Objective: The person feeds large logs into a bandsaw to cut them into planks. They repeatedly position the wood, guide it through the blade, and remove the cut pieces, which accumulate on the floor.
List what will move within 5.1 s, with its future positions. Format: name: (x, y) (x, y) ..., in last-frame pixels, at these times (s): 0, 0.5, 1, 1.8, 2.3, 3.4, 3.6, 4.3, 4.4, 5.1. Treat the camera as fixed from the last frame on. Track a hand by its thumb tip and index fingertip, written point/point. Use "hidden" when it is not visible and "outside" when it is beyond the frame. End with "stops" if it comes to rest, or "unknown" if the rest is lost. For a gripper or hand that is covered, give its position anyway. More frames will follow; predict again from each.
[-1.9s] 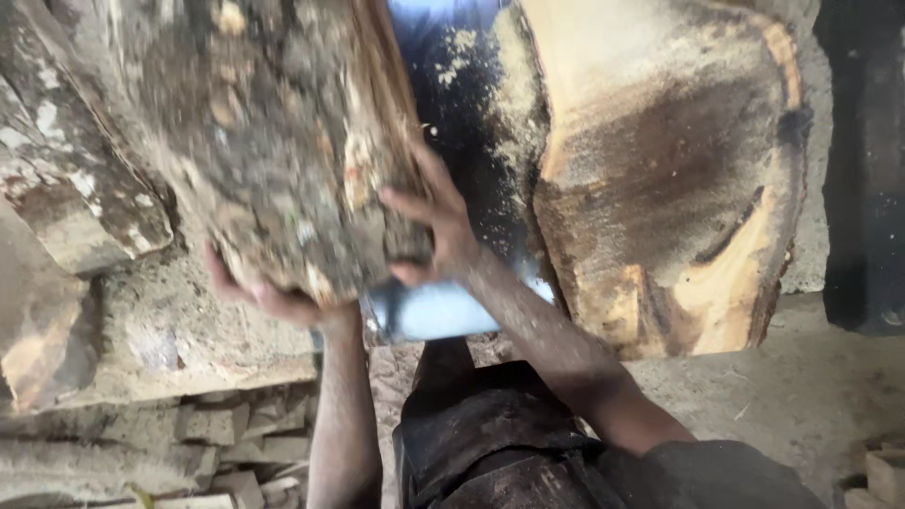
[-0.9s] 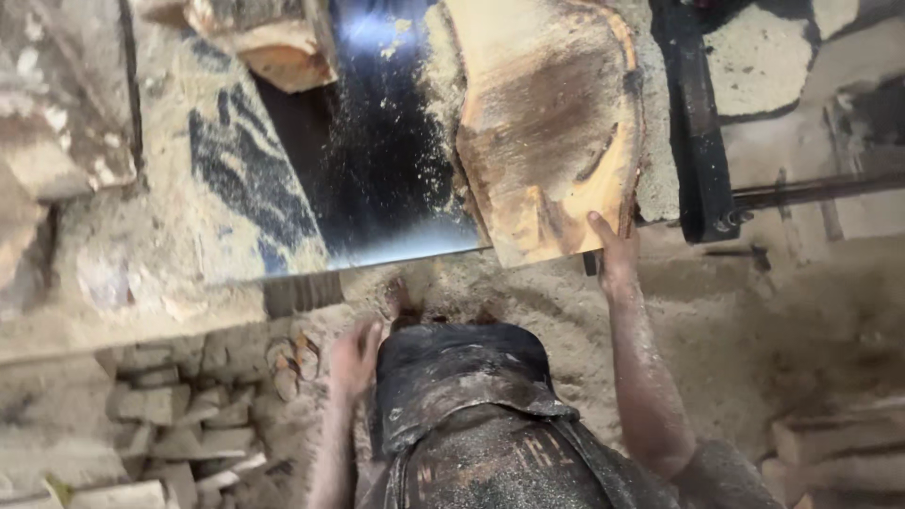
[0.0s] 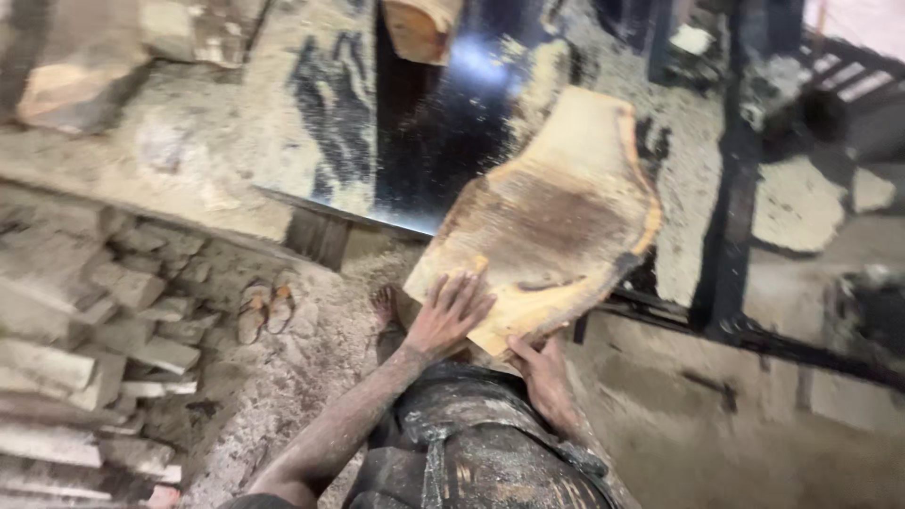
wide wood slab with dark-stained face: (544, 226) (532, 215) (419, 215) (277, 163) outside outside stops
left hand: (470, 333)/(492, 296) (445, 311)/(432, 258) (363, 337)/(330, 312) (243, 309)/(213, 303) (220, 31)/(162, 29) (393, 163)/(378, 129) (442, 237)/(441, 201) (388, 167)/(381, 149) (387, 166)/(381, 152) (389, 158)/(385, 145)
right hand: (510, 338)/(528, 310) (478, 312)/(517, 262) (449, 287)/(491, 272) (355, 250)/(398, 219) (312, 45)/(335, 32) (493, 259)/(503, 247) (480, 262)/(483, 246) (525, 237)/(530, 229) (527, 237)/(533, 228) (543, 228)/(551, 219)

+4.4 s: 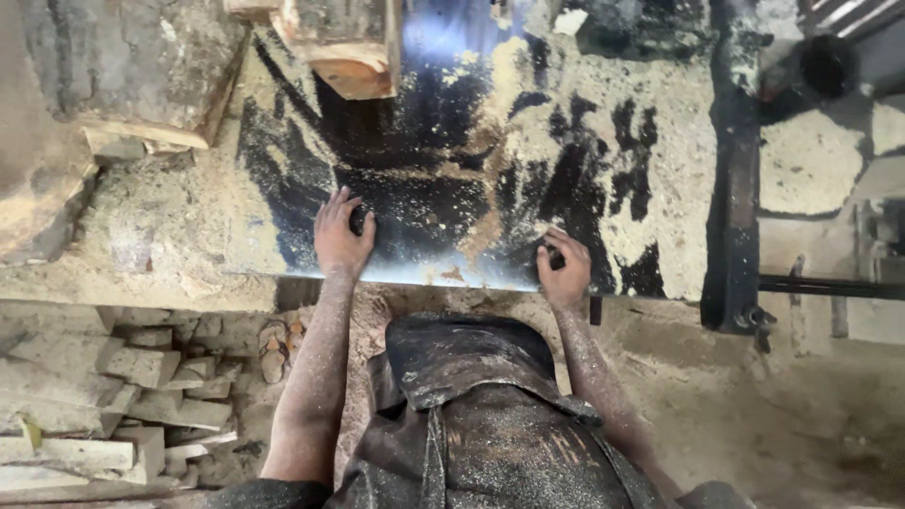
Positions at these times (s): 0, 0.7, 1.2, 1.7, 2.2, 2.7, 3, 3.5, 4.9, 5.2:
left hand: (368, 214)/(357, 199) (368, 203)/(361, 189) (369, 205)/(363, 192) (233, 47)/(255, 3) (335, 105)/(344, 79) (421, 207)/(418, 190) (415, 196)/(413, 183) (414, 197)/(408, 184) (404, 194)/(404, 185) (408, 192)/(406, 179)
right hand: (541, 250)/(546, 237) (557, 232)/(564, 219) (558, 230)/(567, 215) (534, 240)/(552, 213) (570, 232)/(595, 208) (580, 214)/(596, 192) (584, 215)/(591, 203) (578, 212)/(582, 203) (585, 209)/(602, 197) (544, 236)/(555, 219)

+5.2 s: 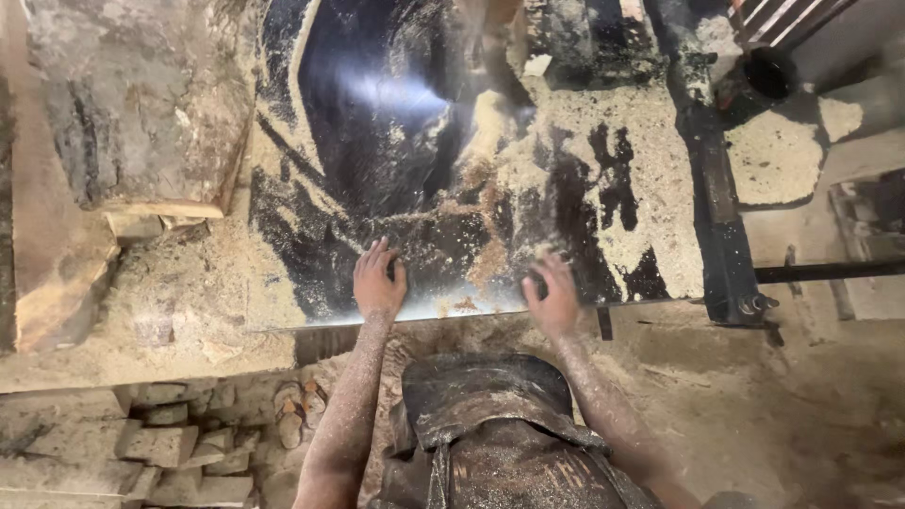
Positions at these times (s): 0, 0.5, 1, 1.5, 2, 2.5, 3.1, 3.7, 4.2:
left hand: (397, 260)/(394, 249) (405, 264)/(387, 243) (399, 264)/(384, 241) (376, 226)/(347, 209) (365, 221)/(346, 209) (368, 231)/(359, 224) (368, 235)/(357, 228) (377, 231)/(352, 216) (371, 227)/(346, 214)
right hand: (528, 283)/(535, 266) (551, 275)/(562, 256) (536, 258)/(554, 233) (486, 180)/(522, 138) (394, 296)/(370, 283) (551, 259)/(556, 246) (539, 259)/(549, 239) (524, 229)/(533, 212) (523, 224)/(531, 207)

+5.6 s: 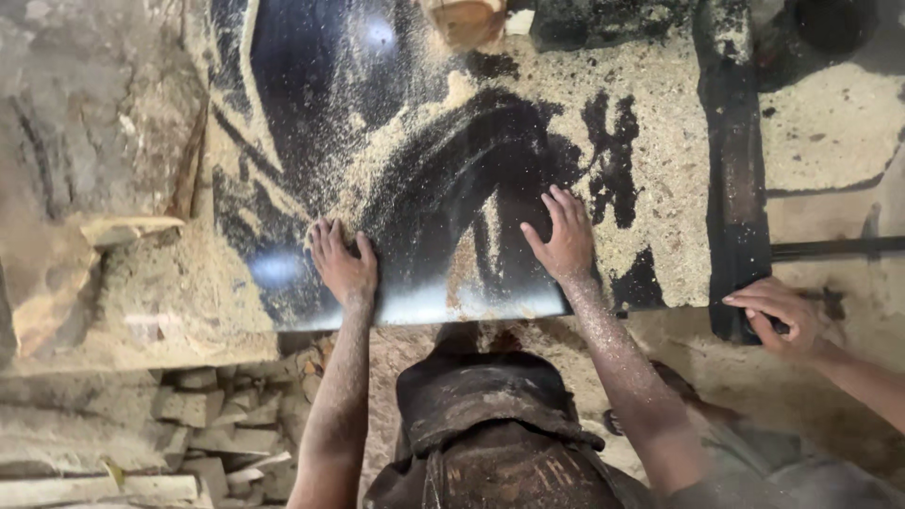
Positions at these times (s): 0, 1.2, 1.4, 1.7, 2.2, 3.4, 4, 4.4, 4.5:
large bark-covered log: (464, 20) outside outside outside outside outside outside outside outside
left hand: (360, 234)/(334, 221) outside outside outside outside outside outside outside outside
right hand: (524, 225)/(549, 195) outside outside outside (437, 12)/outside (429, 21)/outside (408, 25)/outside (411, 34)/outside (411, 36)/outside

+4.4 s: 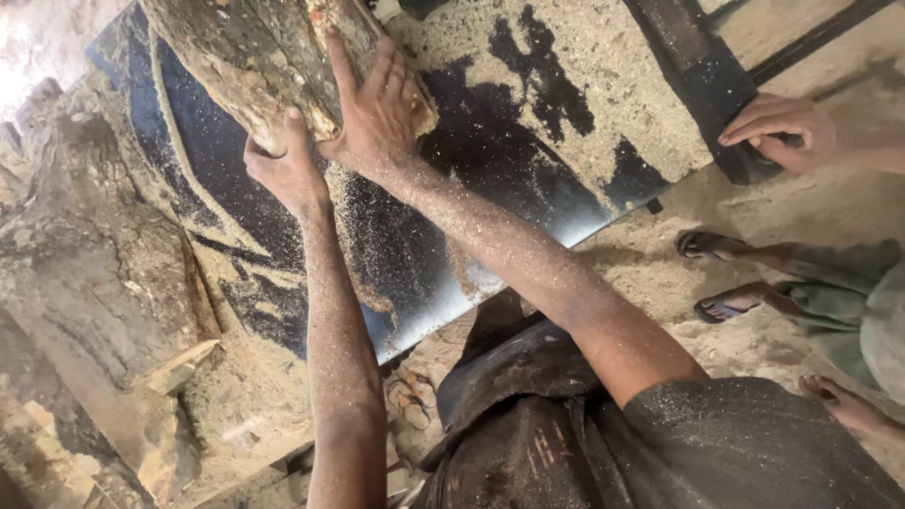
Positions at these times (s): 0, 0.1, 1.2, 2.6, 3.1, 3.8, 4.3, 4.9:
large bark-covered log: (276, 59) (276, 59) (308, 59) (322, 75) (357, 93) (390, 94) (402, 119) (403, 131)
left hand: (291, 111)/(252, 138) (291, 112)/(252, 138) (230, 127)/(277, 110) (285, 140)/(312, 129) (314, 156)/(335, 140) (330, 184)/(345, 177) (336, 190)/(359, 173) (335, 204)/(363, 182)
right hand: (321, 148)/(341, 28) (321, 150)/(342, 31) (364, 77)/outside (379, 107)/outside (404, 103)/(410, 19) (459, 112)/(499, 48) (450, 136)/(478, 70) (436, 158)/(459, 75)

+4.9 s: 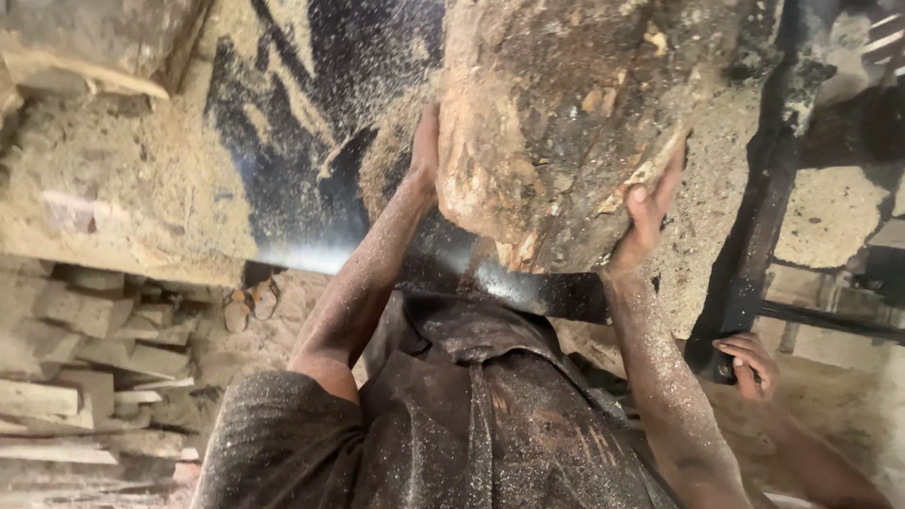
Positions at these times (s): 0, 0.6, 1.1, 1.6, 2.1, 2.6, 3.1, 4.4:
large bark-covered log: (580, 120) (563, 168) (513, 259) (466, 251) (476, 275) (490, 282) (455, 210) hidden
thick wood slab with pale face and bark edge: hidden hidden hidden (567, 254) (591, 274) (619, 250) (584, 183) (542, 150)
left hand: (434, 102)/(465, 103) (431, 149)/(460, 144) (377, 240)/(411, 225) (401, 343)/(430, 318) (393, 378)/(409, 338) (448, 503)/(439, 419) (492, 464)/(493, 417) unknown
right hand: (629, 190)/(679, 137) (632, 243)/(684, 187) (564, 384)/(605, 315) (623, 390)/(611, 306) (589, 430)/(640, 334) (593, 405)/(651, 318) (590, 387)/(634, 291) (600, 360)/(627, 285)

